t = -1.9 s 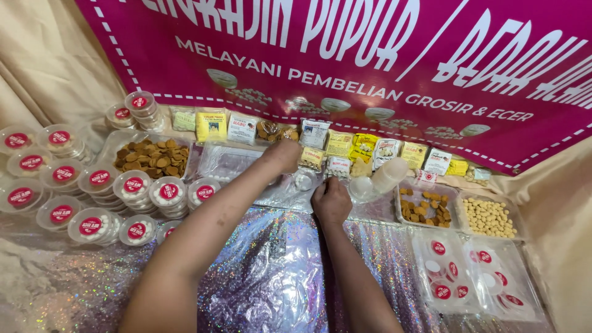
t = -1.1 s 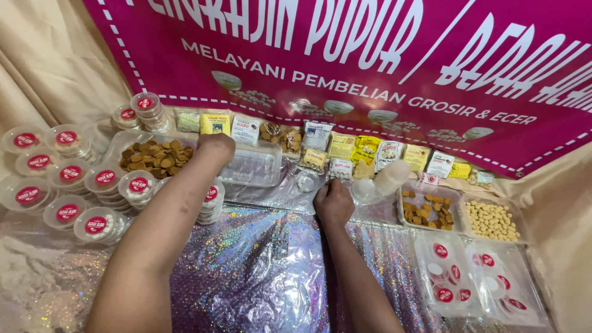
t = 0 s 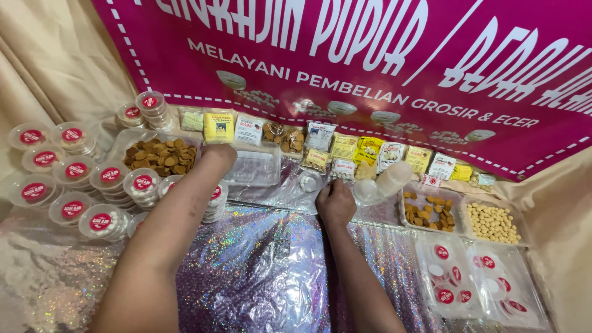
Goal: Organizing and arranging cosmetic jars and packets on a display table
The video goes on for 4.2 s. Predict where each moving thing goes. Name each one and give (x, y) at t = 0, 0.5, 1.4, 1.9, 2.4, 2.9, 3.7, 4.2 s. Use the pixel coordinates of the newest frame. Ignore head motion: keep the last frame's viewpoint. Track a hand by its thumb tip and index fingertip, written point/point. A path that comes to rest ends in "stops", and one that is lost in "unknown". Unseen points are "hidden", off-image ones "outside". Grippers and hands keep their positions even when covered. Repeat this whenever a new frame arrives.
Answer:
left hand: (218, 154)/(224, 158) (220, 159)/(224, 164) (294, 175)/(299, 174) (305, 180)/(309, 178) (302, 179)/(306, 176) (275, 168)/(275, 164) (225, 179)/(221, 167) (216, 176)/(221, 167)

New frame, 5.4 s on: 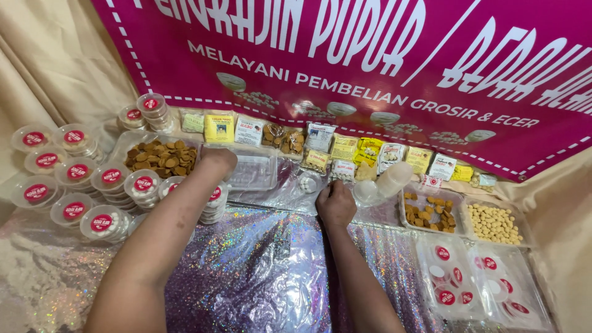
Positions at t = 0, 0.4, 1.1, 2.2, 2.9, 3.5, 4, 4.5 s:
left hand: (220, 178)/(225, 168) (220, 167)/(222, 169) (221, 168)/(221, 170) (252, 164)/(256, 159) (308, 188)/(311, 181) (307, 188)/(311, 183) (288, 174)/(292, 170) (236, 169)/(233, 162)

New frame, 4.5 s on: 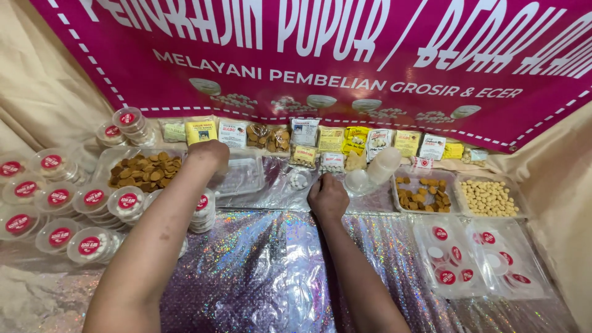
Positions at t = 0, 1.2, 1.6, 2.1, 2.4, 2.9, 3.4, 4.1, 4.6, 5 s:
left hand: (223, 172)/(220, 165) (216, 196)/(216, 177) (215, 195)/(216, 179) (219, 183)/(224, 173) (219, 181)/(223, 174) (218, 174)/(220, 174) (217, 182)/(220, 178) (280, 167)/(281, 162) (303, 177)/(301, 171) (305, 179)/(305, 172)

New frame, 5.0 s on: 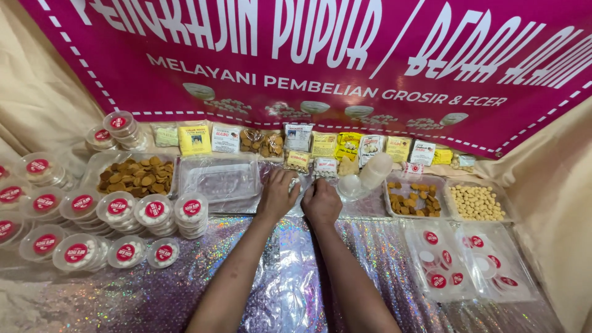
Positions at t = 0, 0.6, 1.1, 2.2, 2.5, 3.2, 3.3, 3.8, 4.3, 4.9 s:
right hand: (312, 188)/(316, 187) (312, 188)/(317, 186) (312, 188)/(316, 186) (313, 188)/(317, 186) (314, 187)/(318, 186) (313, 188)/(318, 185) (314, 188)/(318, 185) (362, 169)/(362, 164) (526, 209)/(523, 206) (490, 240)/(501, 249)

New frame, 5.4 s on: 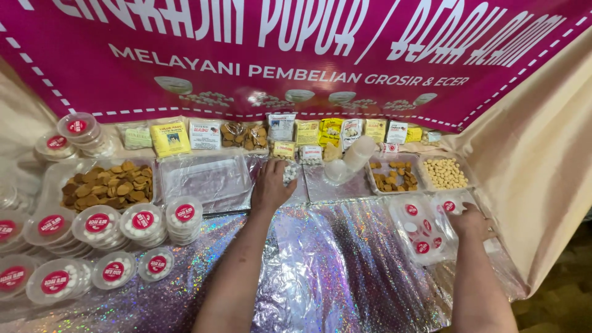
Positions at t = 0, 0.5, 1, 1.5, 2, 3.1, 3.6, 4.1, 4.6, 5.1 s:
clear round lid with pink label: (449, 206) (449, 208) (446, 210) (465, 175) (395, 133) (288, 172) stops
left hand: (295, 181)/(286, 164) (294, 181)/(286, 164) (296, 182)/(287, 166) (293, 182)/(285, 164) (293, 182)/(285, 161) (289, 185)/(281, 161) (289, 187)/(282, 162) (287, 187)/(282, 163) (281, 183)/(281, 163) (281, 185)/(280, 165)
right hand: (441, 206)/(462, 206) (438, 204)/(444, 205) (439, 210)/(450, 203) (480, 173)/(484, 176) (410, 131)/(404, 139) (295, 163)/(300, 176) (293, 163)/(299, 175) (292, 165)/(301, 171) (283, 177)/(294, 167) (283, 181)/(294, 167)

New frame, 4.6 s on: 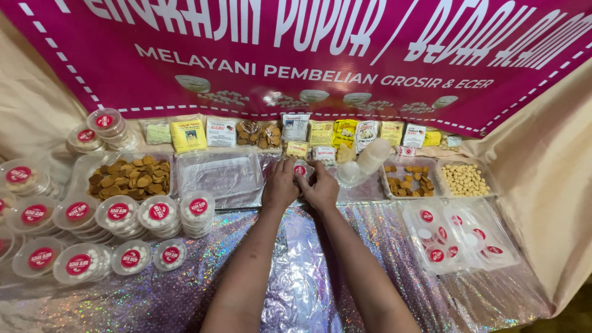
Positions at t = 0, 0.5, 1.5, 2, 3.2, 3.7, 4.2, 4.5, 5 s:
right hand: (296, 174)/(308, 164) (296, 178)/(308, 164) (296, 178)/(306, 165) (292, 180)/(303, 166) (293, 154)/(296, 172) (298, 149)/(298, 174) (296, 153)/(298, 177) (304, 154)/(301, 179) (298, 154)/(298, 174)

